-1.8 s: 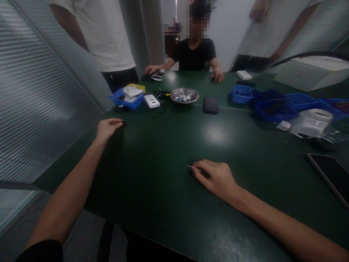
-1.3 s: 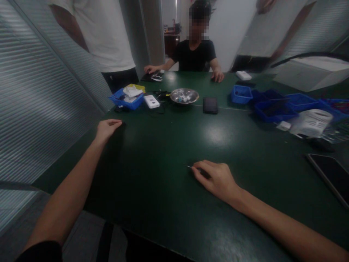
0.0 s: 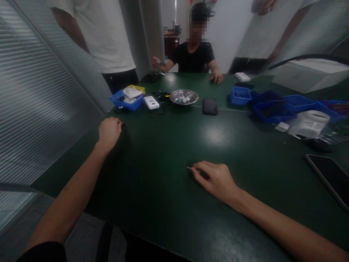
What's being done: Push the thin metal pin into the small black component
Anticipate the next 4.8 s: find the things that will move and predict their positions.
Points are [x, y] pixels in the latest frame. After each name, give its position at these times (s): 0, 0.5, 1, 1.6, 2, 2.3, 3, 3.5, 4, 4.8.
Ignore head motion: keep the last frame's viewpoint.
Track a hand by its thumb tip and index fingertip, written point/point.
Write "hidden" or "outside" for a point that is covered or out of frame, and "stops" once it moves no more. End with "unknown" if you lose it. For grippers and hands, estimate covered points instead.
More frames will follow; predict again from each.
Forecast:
small black plastic housing: [123, 125] [123, 125] [133, 126] [185, 161] [185, 163] [186, 164] [186, 164] [185, 166] [184, 164] [132, 126]
left hand: [122, 124]/[121, 126] [123, 125]/[122, 126] [132, 128]/[132, 125] [182, 166]/[186, 159] [183, 168]/[187, 164] [183, 169]/[189, 165] [182, 169]/[189, 165] [183, 170]/[189, 166] [181, 170]/[188, 166] [128, 130]/[128, 125]

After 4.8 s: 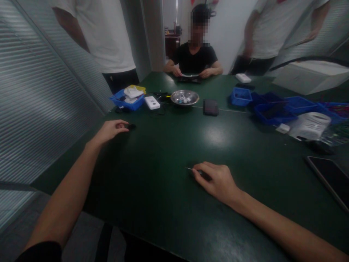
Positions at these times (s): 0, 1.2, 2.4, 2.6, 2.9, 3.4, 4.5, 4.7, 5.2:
small black plastic housing: [131, 127] [131, 127] [132, 128] [132, 128] [132, 129] [133, 128] [185, 162] [187, 163] [188, 162]
tiny green circuit board: hidden hidden hidden hidden hidden hidden [183, 162] [185, 164] [184, 171]
left hand: [128, 130]/[128, 125] [128, 124]/[127, 121] [133, 126]/[131, 125] [133, 126]/[131, 125] [133, 127]/[133, 128] [135, 129]/[134, 131] [181, 166]/[189, 155] [183, 168]/[190, 156] [183, 168]/[191, 158]

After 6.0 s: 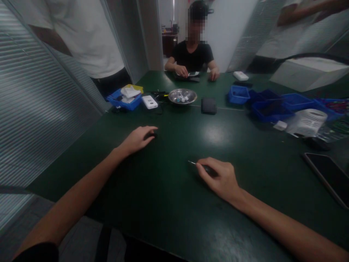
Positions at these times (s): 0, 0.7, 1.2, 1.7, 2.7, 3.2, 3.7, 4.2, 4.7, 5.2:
small black plastic housing: [154, 134] [125, 124] [125, 125] [125, 125] [126, 126] [126, 125] [126, 124] [149, 133] [184, 163] [184, 165]
left hand: [152, 139]/[157, 130] [121, 125]/[125, 123] [119, 126]/[118, 125] [125, 123]/[123, 119] [126, 125]/[124, 123] [125, 124]/[124, 122] [126, 124]/[126, 123] [148, 134]/[151, 133] [181, 167]/[186, 163] [182, 169]/[187, 165]

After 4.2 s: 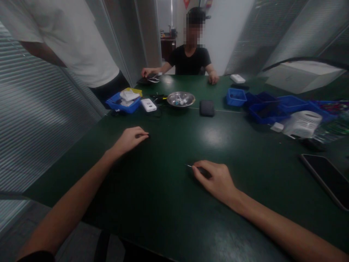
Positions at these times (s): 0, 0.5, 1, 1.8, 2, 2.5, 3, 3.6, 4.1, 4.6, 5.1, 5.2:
small black plastic housing: [148, 136] [182, 166] [182, 167] [177, 168] [167, 153] [127, 127] stops
left hand: [147, 137]/[149, 136] [179, 169]/[184, 165] [180, 171]/[186, 167] [172, 168]/[182, 166] [162, 154]/[170, 151] [125, 129]/[127, 125] [121, 133]/[117, 133] [121, 126]/[122, 123] [126, 127]/[126, 124] stops

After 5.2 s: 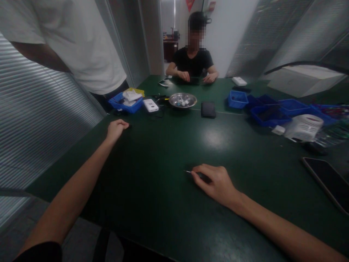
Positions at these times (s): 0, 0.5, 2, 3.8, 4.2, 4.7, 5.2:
small black plastic housing: [129, 127] [128, 126] [182, 169] [125, 130] stops
tiny green circuit board: hidden hidden [180, 169] hidden [120, 128] stops
left hand: [128, 126]/[128, 126] [129, 128]/[129, 126] [183, 174]/[186, 170] [112, 129]/[112, 131] [117, 128]/[118, 126] [120, 130]/[124, 127] [120, 127]/[119, 126]

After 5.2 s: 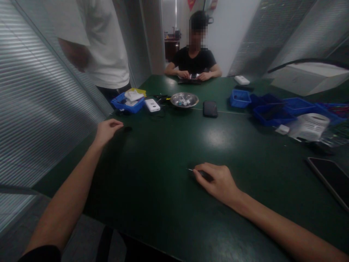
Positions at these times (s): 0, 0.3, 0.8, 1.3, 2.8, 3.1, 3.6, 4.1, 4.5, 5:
small black plastic housing: [128, 129] [128, 129] [129, 129] [129, 129] [131, 128] [178, 160] [185, 167] [185, 168] [181, 163] [171, 157]
tiny green circuit board: [123, 127] hidden hidden hidden hidden hidden [182, 167] [181, 168] hidden hidden
left hand: [123, 126]/[122, 125] [127, 127]/[126, 124] [129, 130]/[127, 127] [131, 129]/[129, 126] [133, 130]/[133, 128] [174, 161]/[175, 159] [183, 171]/[187, 167] [184, 173]/[187, 169] [180, 168]/[185, 164] [169, 160]/[176, 156]

